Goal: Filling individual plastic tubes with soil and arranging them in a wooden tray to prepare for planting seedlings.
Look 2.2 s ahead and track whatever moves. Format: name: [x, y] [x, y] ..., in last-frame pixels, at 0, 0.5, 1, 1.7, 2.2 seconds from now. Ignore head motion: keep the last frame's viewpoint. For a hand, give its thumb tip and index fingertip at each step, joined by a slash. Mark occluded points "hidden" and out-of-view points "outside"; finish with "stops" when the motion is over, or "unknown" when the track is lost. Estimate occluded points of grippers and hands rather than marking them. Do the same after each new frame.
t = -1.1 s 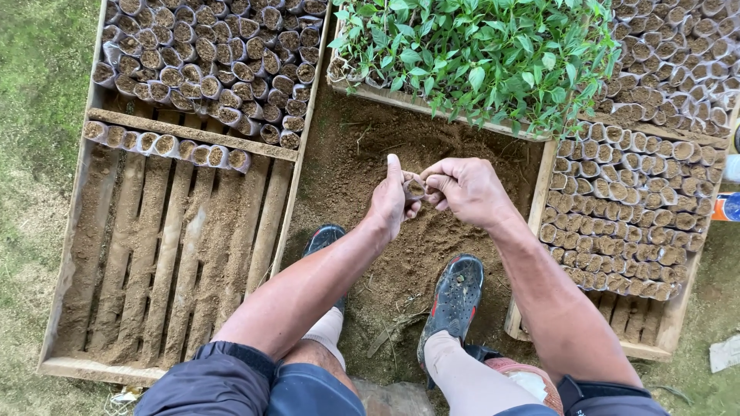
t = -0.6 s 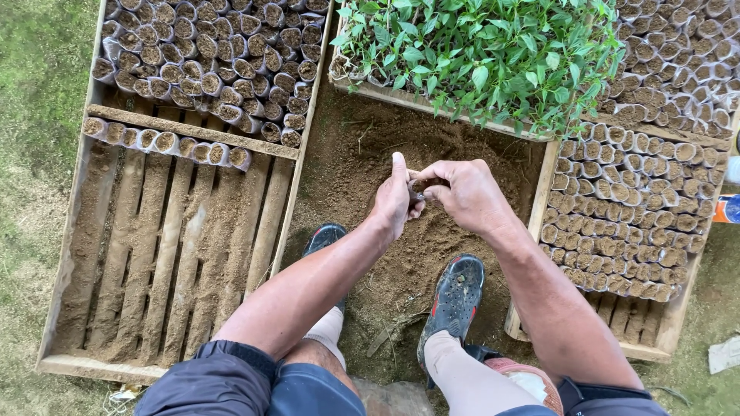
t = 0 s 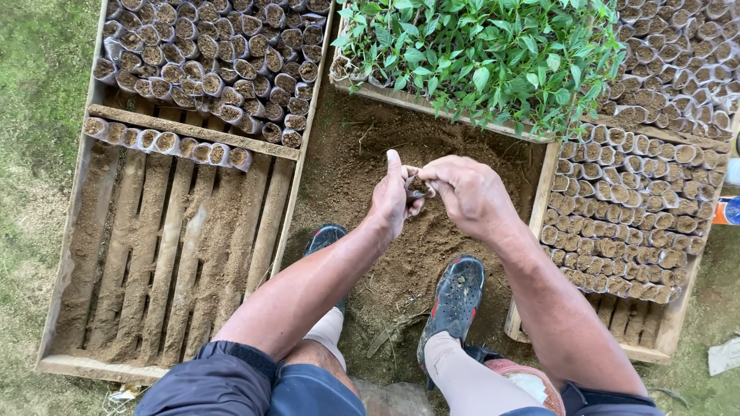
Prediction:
right hand: [435, 181]/[422, 181] [422, 186]/[420, 186] [416, 190]/[416, 182] [414, 187]/[414, 187] [421, 181]/[411, 177]

